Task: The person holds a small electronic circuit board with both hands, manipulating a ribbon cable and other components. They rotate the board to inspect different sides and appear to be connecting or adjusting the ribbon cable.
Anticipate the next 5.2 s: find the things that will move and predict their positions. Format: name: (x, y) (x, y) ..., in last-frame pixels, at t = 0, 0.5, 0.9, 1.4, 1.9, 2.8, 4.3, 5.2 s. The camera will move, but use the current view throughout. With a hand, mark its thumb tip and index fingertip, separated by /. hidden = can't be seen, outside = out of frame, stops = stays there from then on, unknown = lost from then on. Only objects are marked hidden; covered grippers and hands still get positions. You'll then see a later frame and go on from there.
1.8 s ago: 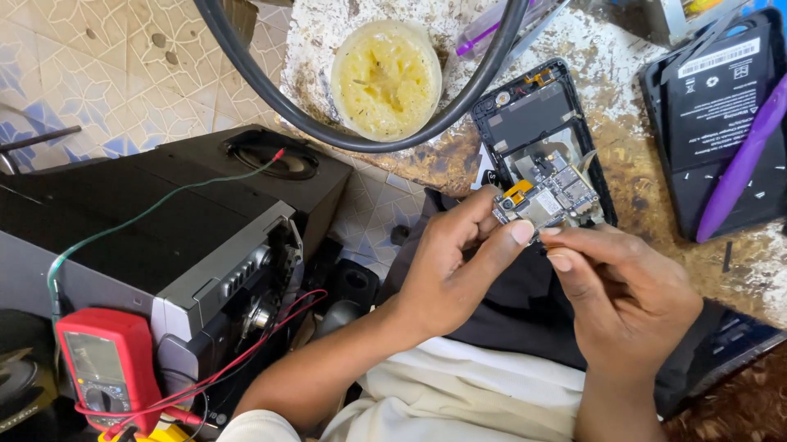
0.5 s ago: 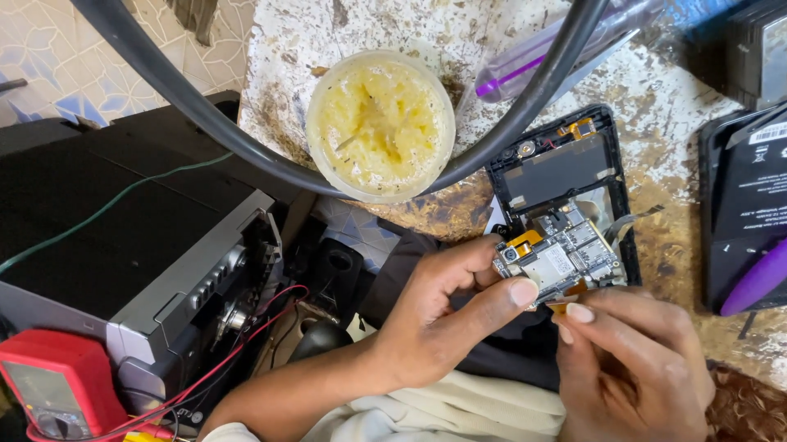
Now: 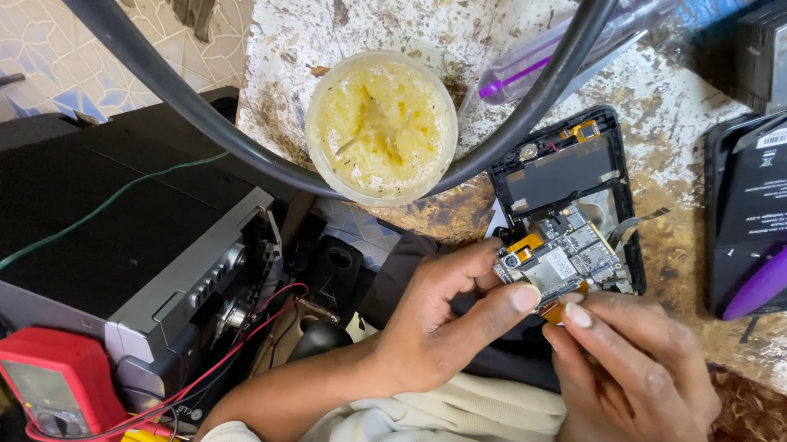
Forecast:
left hand: (528, 291)/(505, 308) (527, 294)/(483, 311) stops

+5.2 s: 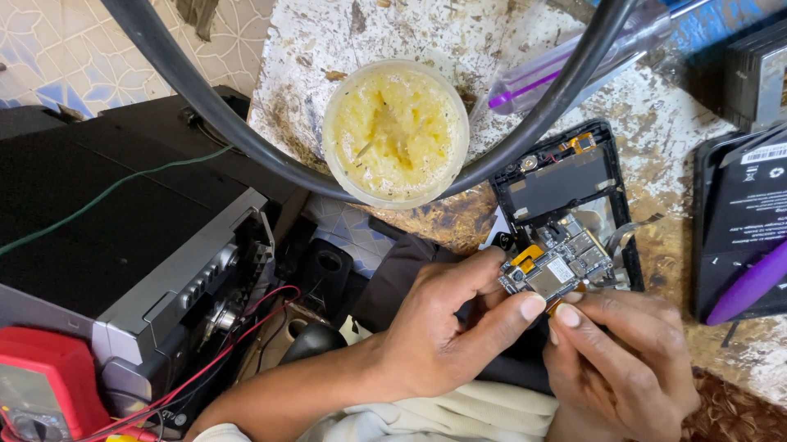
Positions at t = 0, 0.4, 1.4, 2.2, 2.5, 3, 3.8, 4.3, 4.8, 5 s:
small phone circuit board: (556, 264) (557, 264) (555, 264) (559, 261) (559, 260) (567, 271) (557, 279) (547, 280) (553, 284) (554, 285)
left hand: (534, 301)/(484, 315) (533, 300)/(485, 317) (533, 300)/(482, 315) (535, 299)/(492, 318) (539, 301)/(491, 320) (544, 308)/(486, 328) (542, 310)/(518, 299) (536, 306)/(515, 303) (546, 311)/(512, 318) (548, 318)/(525, 315)
right hand: (557, 317)/(567, 315) (555, 313)/(567, 315) (549, 316)/(563, 314) (543, 319)/(581, 323) (554, 310)/(566, 322) (598, 341)/(637, 337) (565, 307)/(565, 299) (558, 306)/(569, 292) (563, 295)/(577, 292) (565, 294)/(577, 293)

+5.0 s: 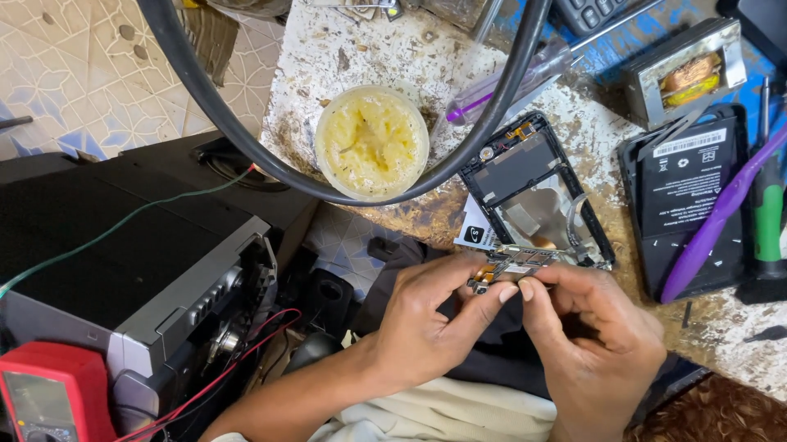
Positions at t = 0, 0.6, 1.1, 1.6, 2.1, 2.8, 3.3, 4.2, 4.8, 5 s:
small phone circuit board: (516, 265) (507, 250) (515, 254) (508, 252) (522, 267) (518, 271) (499, 255) (517, 272) (512, 231) (511, 233)
opened black phone frame with ribbon cables: (532, 196) (532, 196) (532, 196) (532, 196) (532, 196) (532, 196) (529, 205) (524, 250) stops
left hand: (508, 288)/(492, 290) (504, 282)/(510, 272) (512, 292)/(523, 273) (508, 284)/(482, 303) (517, 297)/(469, 321) (516, 294)/(501, 306) (499, 268)/(472, 284) (499, 293)/(477, 294) (487, 253)/(476, 264) (483, 256)/(477, 265)
right hand: (530, 276)/(540, 275) (542, 275)/(540, 265) (550, 281)/(551, 264) (529, 302)/(546, 269) (569, 332)/(574, 299) (567, 327)/(563, 302) (561, 241)/(582, 236) (570, 301)/(574, 274) (625, 309)/(624, 284) (634, 308)/(628, 288)

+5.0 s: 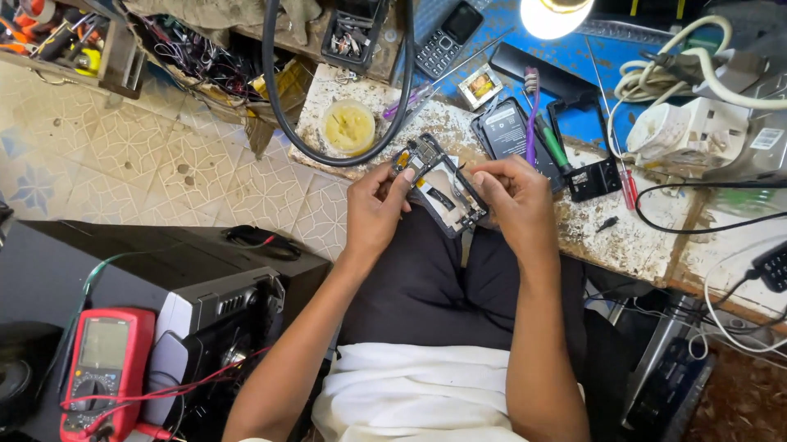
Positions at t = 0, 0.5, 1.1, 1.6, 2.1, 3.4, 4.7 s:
left hand: (406, 171)/(408, 186) (408, 169)/(410, 172) (417, 173)/(412, 155) (416, 177)/(412, 161) (419, 178)/(414, 161) (415, 172)/(408, 156) (412, 167)/(406, 153)
right hand: (481, 175)/(475, 164) (450, 188)/(451, 182) (448, 186)/(440, 171) (447, 181)/(444, 166) (442, 172)/(446, 166) (450, 176)/(448, 165) (436, 175)/(443, 171)

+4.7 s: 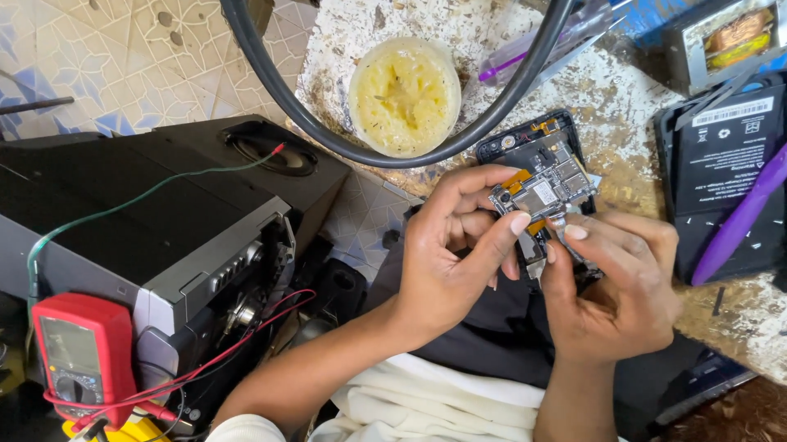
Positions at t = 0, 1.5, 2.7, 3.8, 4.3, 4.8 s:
small phone circuit board: (544, 190) (546, 191) (549, 207) (548, 214) (549, 227) (549, 236)
left hand: (519, 221)/(511, 177) (523, 225)/(516, 179) (528, 239)/(524, 191) (524, 239)/(509, 207) (527, 249)/(516, 219) (539, 256)/(528, 227)
right hand: (559, 238)/(575, 234) (558, 235)/(572, 230) (561, 230)/(566, 238) (592, 246)/(595, 230) (564, 250)/(566, 253) (572, 251)/(575, 268)

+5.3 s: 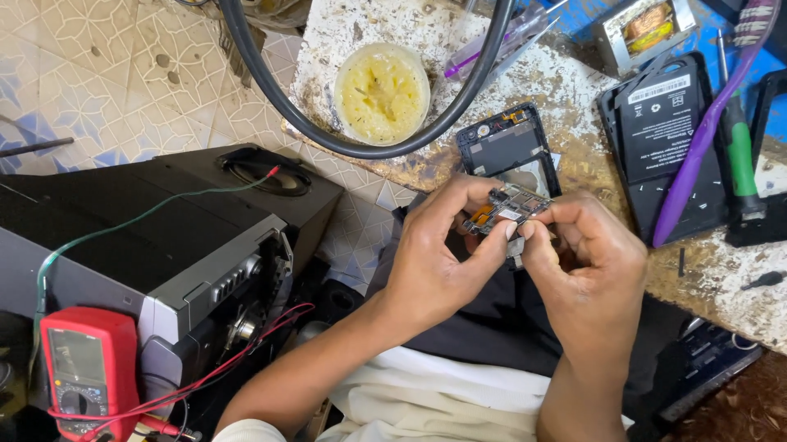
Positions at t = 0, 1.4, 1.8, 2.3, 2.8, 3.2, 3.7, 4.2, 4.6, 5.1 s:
small phone circuit board: (507, 211) (502, 214) (500, 215) (494, 216) (497, 210) (495, 171) (492, 163) (485, 182) (491, 188) (496, 190)
left hand: (504, 220)/(509, 205) (500, 224)/(504, 210) (502, 225)/(502, 211) (501, 226)/(503, 206) (498, 221)/(501, 216) (484, 203)/(461, 130) (489, 189)/(479, 127) (488, 209)/(483, 141) (483, 208)/(491, 155) (497, 205)/(487, 144)
right hand: (534, 220)/(537, 236) (533, 224)/(533, 238) (532, 223)/(532, 233) (527, 222)/(525, 233) (531, 219)/(526, 228) (552, 223)/(566, 201) (475, 254)/(554, 206) (485, 244)/(566, 189) (493, 241)/(552, 195) (499, 240)/(564, 191)

